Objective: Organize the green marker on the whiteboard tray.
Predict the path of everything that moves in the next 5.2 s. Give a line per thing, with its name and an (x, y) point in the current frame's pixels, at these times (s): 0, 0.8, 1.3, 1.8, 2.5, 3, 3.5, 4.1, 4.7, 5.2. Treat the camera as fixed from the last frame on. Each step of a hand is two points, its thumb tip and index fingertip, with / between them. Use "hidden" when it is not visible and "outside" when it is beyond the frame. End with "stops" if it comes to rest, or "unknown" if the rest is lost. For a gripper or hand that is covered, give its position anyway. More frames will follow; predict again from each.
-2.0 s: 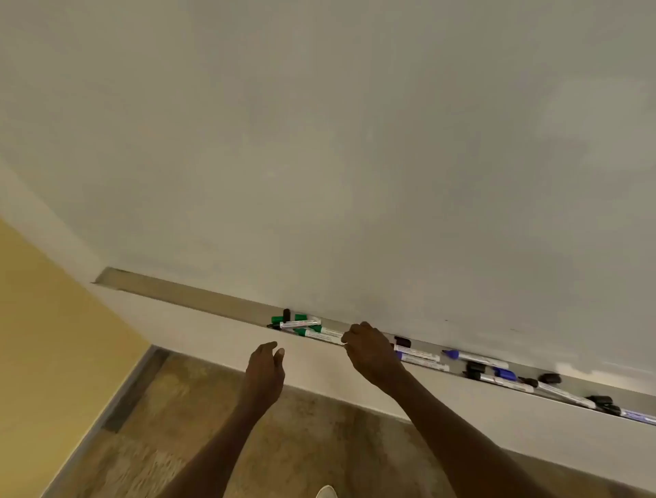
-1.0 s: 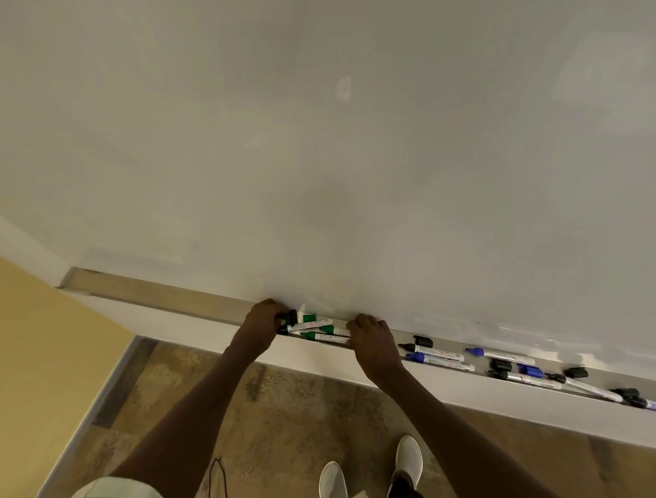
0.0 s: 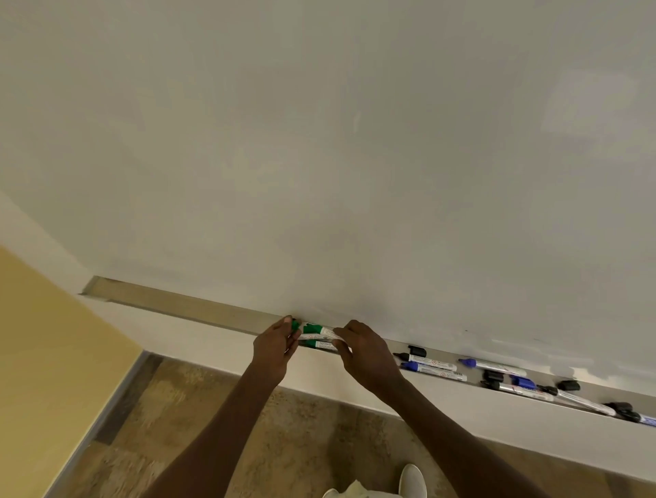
green whiteboard marker: (330, 333) (327, 338) (326, 346) (351, 332) (339, 321) (338, 333) stops
green marker cap: (295, 324) (313, 324) (309, 333) (336, 330) (323, 327) (320, 337) stops
black whiteboard marker: (312, 337) (312, 337) (312, 337) (312, 337) (312, 337) (312, 337) (290, 336) (287, 315) (298, 313) (311, 311)
black marker cap: (293, 325) (293, 325) (293, 325) (293, 325) (294, 323) (287, 318) (266, 313) (265, 320) (285, 311) (299, 306)
left hand: (293, 321)/(296, 318) (307, 315)/(312, 316) (303, 324)/(305, 328) (278, 325)/(276, 322) (295, 317)/(291, 326) (294, 319)/(292, 322) (266, 313)/(265, 305) (261, 315)/(261, 312) (279, 309)/(285, 307) (292, 303)/(297, 298)
right hand: (336, 339)/(334, 330) (326, 340)/(326, 327) (325, 341)/(324, 342) (365, 351)/(365, 336) (358, 362)/(359, 342) (326, 351)/(323, 343) (304, 353)/(303, 348) (297, 320)/(297, 325) (304, 314)/(306, 316) (318, 332)/(324, 328)

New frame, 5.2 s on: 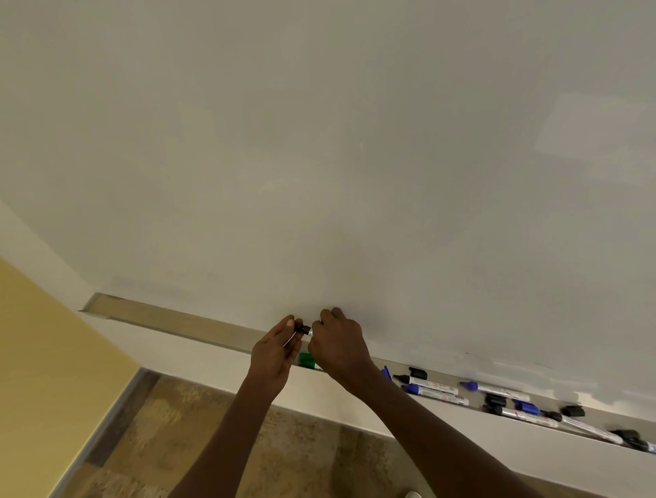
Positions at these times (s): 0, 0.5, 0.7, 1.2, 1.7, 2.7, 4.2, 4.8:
black whiteboard marker: (311, 332) (325, 340) (326, 344) (341, 345) (335, 352) stops
black marker cap: (298, 327) (309, 332) (315, 339) (321, 339) (314, 346) stops
green whiteboard marker: (327, 364) (327, 364) (327, 364) (327, 364) (327, 364) (323, 362) (335, 352) (330, 361)
green marker cap: (305, 356) (305, 356) (305, 356) (305, 356) (307, 358) (287, 348) (310, 345) (309, 356)
left hand: (292, 324)/(297, 318) (301, 329)/(305, 320) (307, 337)/(311, 328) (292, 344)/(290, 339) (302, 352)/(309, 352) (281, 349)/(285, 344) (305, 341)/(305, 341) (304, 345)/(297, 346)
right hand: (317, 354)/(324, 350) (320, 335)/(325, 353) (323, 341)/(321, 346) (365, 355)/(357, 353) (362, 364)/(357, 354) (342, 371)/(342, 360) (344, 356)/(343, 352) (418, 376)/(412, 373)

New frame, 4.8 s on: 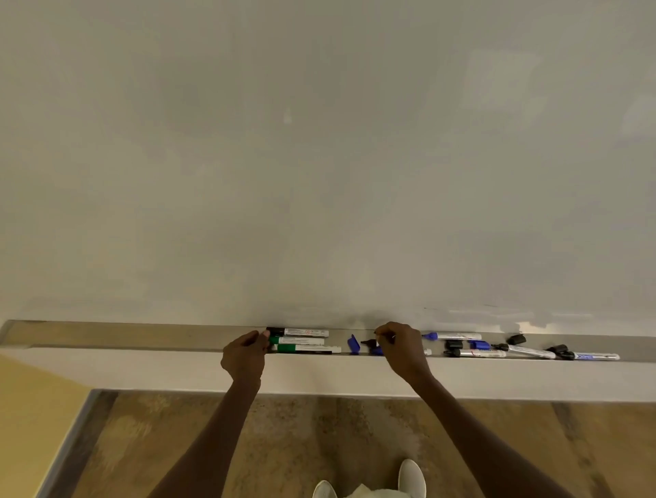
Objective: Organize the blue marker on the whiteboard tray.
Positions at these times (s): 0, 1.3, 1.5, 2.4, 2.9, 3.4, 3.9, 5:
blue whiteboard marker: (380, 351) (457, 344) (468, 338) (506, 350) (488, 347) (471, 337) (455, 339) (386, 340)
blue marker cap: (354, 344) (355, 337) (365, 342) (422, 330) (425, 334) (422, 332) (420, 339) (363, 336)
black marker cap: (384, 335) (384, 335) (384, 335) (384, 335) (384, 335) (384, 335) (388, 337) (358, 342)
left hand: (268, 331)/(261, 333) (360, 341)/(353, 338) (366, 348)/(368, 341) (415, 323)/(418, 316) (419, 327)/(416, 321) (383, 332)/(376, 332) (392, 335)/(390, 333) (360, 337)/(362, 336)
right hand: (383, 338)/(378, 336) (432, 349)/(425, 343) (438, 343)/(431, 337) (460, 353)/(448, 339) (451, 341)/(449, 357) (456, 339)/(450, 339) (451, 342)/(443, 331) (409, 362)/(405, 352)

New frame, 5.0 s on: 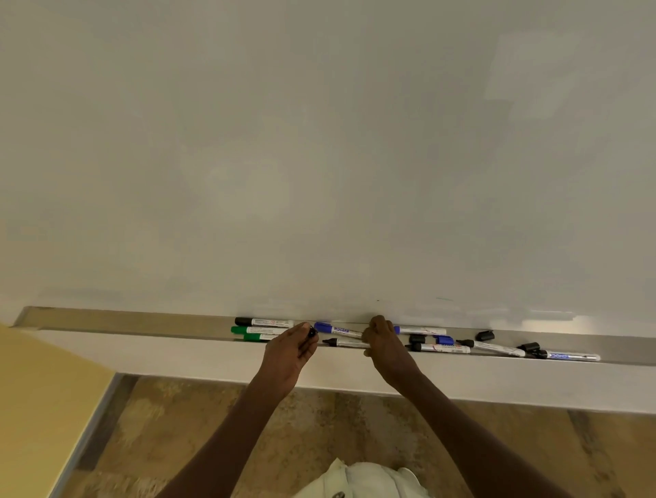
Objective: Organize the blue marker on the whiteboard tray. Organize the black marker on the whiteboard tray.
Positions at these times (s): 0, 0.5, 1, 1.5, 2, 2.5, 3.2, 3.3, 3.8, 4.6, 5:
blue marker cap: (323, 328) (321, 341) stops
black whiteboard marker: (350, 343) (342, 333) (338, 337) (336, 339) (350, 331) (337, 334) stops
black marker cap: (312, 333) (306, 328) (316, 323) (327, 329) (324, 323) (316, 332) stops
black whiteboard marker: (440, 348) (440, 348) (440, 348) (440, 348) (440, 348) (440, 348) (440, 348) (440, 348) (458, 343) (470, 338) (473, 339)
black marker cap: (417, 339) (417, 339) (417, 339) (417, 339) (417, 339) (417, 339) (417, 339) (417, 339) (416, 338) (414, 328) (429, 326)
left hand: (309, 327)/(312, 326) (301, 327)/(304, 323) (307, 320)/(310, 314) (320, 321)/(325, 319) (314, 326)/(312, 325) (328, 344)/(332, 345) (402, 334)/(406, 331) (407, 334)/(409, 333) (422, 331)/(413, 342) (424, 330)/(417, 325) (434, 326)/(429, 324)
right hand: (368, 354)/(364, 344) (363, 342)/(361, 333) (347, 348)/(346, 338) (333, 337)/(331, 360) (367, 338)/(366, 336) (373, 335)/(367, 323) (462, 353)/(456, 347) (460, 354)/(453, 343) (488, 350)/(478, 342) (495, 347)/(487, 343) (492, 346)/(485, 344)

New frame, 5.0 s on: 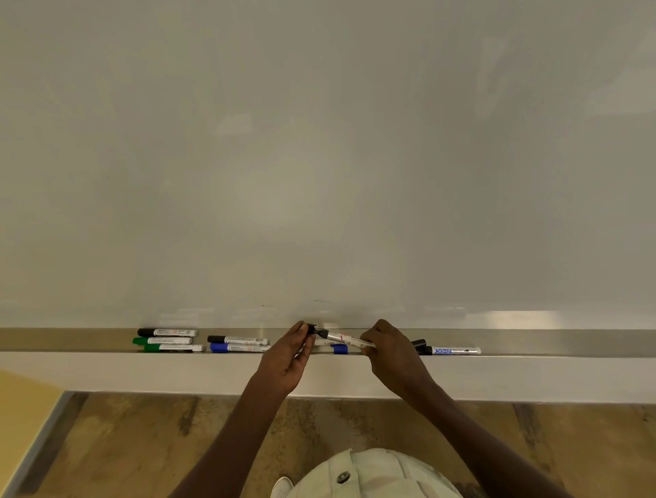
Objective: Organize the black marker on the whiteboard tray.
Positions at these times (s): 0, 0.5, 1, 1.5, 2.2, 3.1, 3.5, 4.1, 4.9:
black whiteboard marker: (346, 339) (346, 346) (346, 358) (327, 341) (306, 333) (304, 346) stops
black marker cap: (311, 329) (319, 336) (328, 344) (299, 338) (282, 334) (281, 347) stops
blue whiteboard marker: (320, 342) (320, 342) (320, 342) (320, 342) (320, 342) (320, 342) (310, 349) (301, 346) (302, 345)
blue marker cap: (340, 349) (340, 349) (340, 349) (340, 349) (340, 349) (307, 358) (283, 363) (264, 348) (279, 340)
left hand: (308, 329)/(309, 326) (314, 333)/(313, 328) (324, 337)/(329, 335) (290, 341)/(290, 340) (293, 367)/(295, 364) (302, 352)/(301, 359) (274, 360)/(279, 355) (255, 347)/(258, 347) (270, 340)/(268, 341)
right hand: (366, 345)/(360, 344) (362, 354)/(358, 348) (347, 355)/(349, 375) (349, 344)/(346, 342) (339, 338)/(333, 338) (298, 365)/(303, 340) (325, 361)/(329, 343) (325, 351)/(320, 348) (320, 355)/(319, 346)

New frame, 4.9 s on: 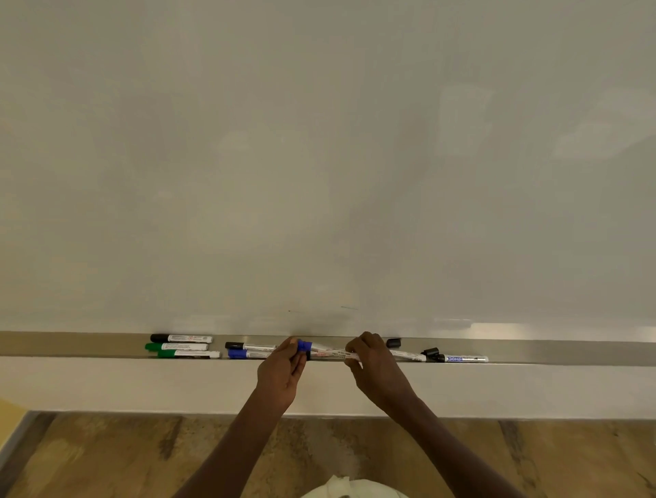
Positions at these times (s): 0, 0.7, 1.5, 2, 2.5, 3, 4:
blue whiteboard marker: (328, 349) (319, 363) (335, 340) (323, 344) stops
blue marker cap: (302, 345) (310, 356) (312, 340) (301, 345) stops
black whiteboard marker: (402, 354) (402, 354) (402, 354) (402, 354) (399, 347) (463, 347) (455, 353)
black marker cap: (394, 343) (394, 343) (394, 343) (394, 343) (394, 343) (399, 344) (411, 343)
left hand: (299, 343)/(296, 344) (305, 348)/(300, 353) (321, 359)/(320, 365) (358, 355)/(356, 354) (365, 357)/(362, 351) (402, 347)/(407, 341) (416, 347)/(413, 335)
right hand: (348, 358)/(348, 350) (322, 362)/(318, 374) (357, 344)/(357, 340) (408, 344)/(400, 344) (415, 345)/(400, 339) (479, 348)/(474, 353) (463, 357)/(458, 352)

